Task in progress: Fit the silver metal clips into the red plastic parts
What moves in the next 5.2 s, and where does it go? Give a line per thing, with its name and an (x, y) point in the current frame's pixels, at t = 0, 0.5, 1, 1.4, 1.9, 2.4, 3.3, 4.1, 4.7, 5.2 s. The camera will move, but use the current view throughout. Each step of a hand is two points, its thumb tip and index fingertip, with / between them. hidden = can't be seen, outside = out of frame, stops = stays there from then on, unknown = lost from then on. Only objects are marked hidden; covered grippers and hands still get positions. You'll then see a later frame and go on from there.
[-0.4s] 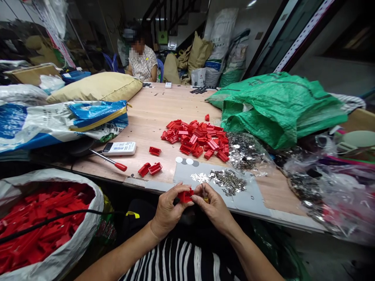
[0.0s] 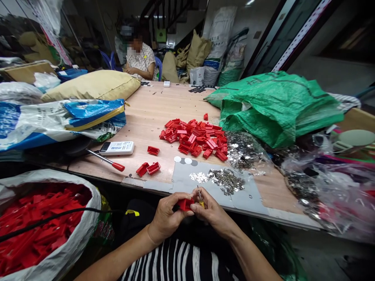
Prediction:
red plastic part: (186, 205) (181, 195) (170, 183) (170, 183) (176, 186) (177, 185) (178, 184) (178, 184) (180, 185) (176, 184)
small yellow-handled screwdriver: (200, 200) (198, 193) (196, 189) (195, 187) (193, 184) (195, 183) (191, 191) (188, 191) hidden hidden
left hand: (193, 211)/(192, 198) (185, 199)/(181, 188) (177, 188)/(173, 179) (178, 186)/(174, 177) (183, 190)/(179, 180) (183, 191)/(180, 176) (183, 190)/(186, 177) (182, 190)/(185, 179) (176, 178)/(175, 183) (173, 177)/(176, 179)
right hand: (192, 203)/(195, 200) (191, 196)/(189, 191) (192, 174)/(192, 176) (191, 173)/(191, 172) (184, 182)/(184, 181) (187, 182)/(186, 180) (191, 191)/(186, 190) (188, 191)/(183, 190) (187, 190)/(180, 176) (184, 184)/(176, 179)

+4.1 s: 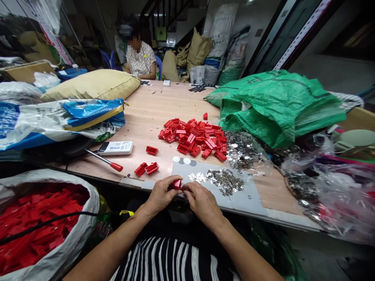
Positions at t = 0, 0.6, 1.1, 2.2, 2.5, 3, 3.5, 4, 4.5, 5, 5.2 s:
red plastic part: (176, 184) (178, 185) (174, 184) (151, 173) (149, 173) stops
red plastic part: (152, 151) (152, 151) (152, 151) (152, 151) (153, 150) (167, 176) (173, 186) (173, 189) stops
left hand: (181, 190)/(183, 179) (174, 178)/(173, 183) (171, 177)/(174, 179) (157, 174)/(152, 168) (158, 178)/(148, 166) (168, 185)/(168, 169) (172, 182)/(175, 179) (171, 180)/(172, 177) (172, 182)/(171, 179) (175, 184)/(172, 179) (175, 186)/(172, 177)
right hand: (186, 191)/(182, 189) (184, 190)/(178, 176) (182, 184)/(174, 179) (164, 162)/(159, 156) (159, 155)/(155, 151) (168, 174)/(170, 181) (211, 175)/(208, 172) (211, 176)/(209, 177) (211, 183)/(207, 184) stops

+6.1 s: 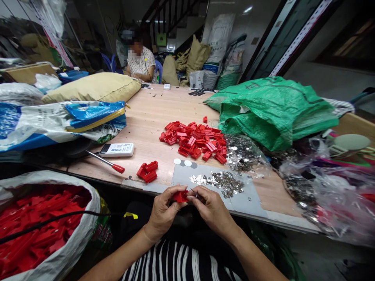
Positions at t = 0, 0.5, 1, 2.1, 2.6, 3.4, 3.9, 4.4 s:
red plastic part: (180, 197) (182, 199) (186, 207) (183, 196) (180, 195) (181, 192) stops
small yellow-handled screwdriver: (197, 197) (204, 196) (200, 200) hidden hidden (202, 193) (204, 192) (195, 200)
left hand: (185, 202)/(185, 188) (184, 203)/(185, 190) (188, 211)/(194, 200) (182, 198)/(181, 188) (181, 197)/(179, 187) (185, 197)/(184, 182) (183, 194)/(183, 180) (184, 192)/(184, 180)
right hand: (190, 196)/(188, 200) (192, 195)/(194, 196) (189, 201)/(195, 201) (205, 186)/(204, 187) (201, 182)/(201, 184) (189, 193)/(192, 195) (195, 191)/(196, 195) (192, 200)/(185, 199)

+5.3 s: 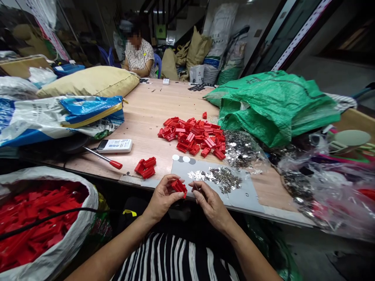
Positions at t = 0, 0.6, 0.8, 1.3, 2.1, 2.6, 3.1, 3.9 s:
red plastic part: (179, 187) (180, 184) (180, 184) (181, 183) (183, 185) (182, 188) (161, 176) (160, 169)
left hand: (184, 194)/(180, 179) (184, 190)/(188, 179) (183, 190)/(189, 178) (183, 190)/(188, 179) (181, 179)/(178, 184) (179, 180)/(182, 181) (167, 174)/(161, 173) (170, 179)/(162, 167)
right hand: (194, 191)/(189, 187) (193, 192)/(187, 190) (193, 192)/(187, 190) (190, 190)/(185, 191) (191, 193)/(185, 177) (191, 189)/(184, 182) (209, 180)/(207, 179) (200, 155)/(195, 149)

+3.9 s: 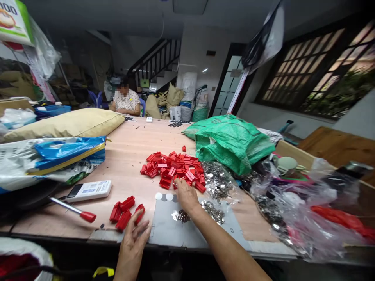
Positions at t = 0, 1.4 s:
red plastic part: (177, 184) (158, 229)
left hand: (149, 223)/(141, 209) (161, 233)/(159, 220)
right hand: (181, 189)/(175, 183) (179, 218)/(177, 218)

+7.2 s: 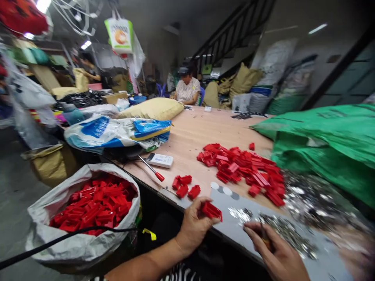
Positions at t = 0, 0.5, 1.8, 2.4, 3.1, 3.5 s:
red plastic part: (212, 211) (214, 218) (221, 235) (222, 239) (230, 240) (228, 242)
small yellow-handled screwdriver: (265, 237) (241, 231) hidden (247, 237) (254, 251) (252, 250)
left hand: (222, 220)/(213, 203) (219, 226)/(217, 209) (221, 223)/(230, 223) (224, 226)/(230, 225) (240, 256)/(240, 234) (235, 253)/(236, 239)
right hand: (245, 232)/(246, 229) (233, 226)/(230, 227) (236, 231)/(227, 230) (231, 233)/(239, 237) (239, 240)/(246, 247) (236, 241)/(236, 237)

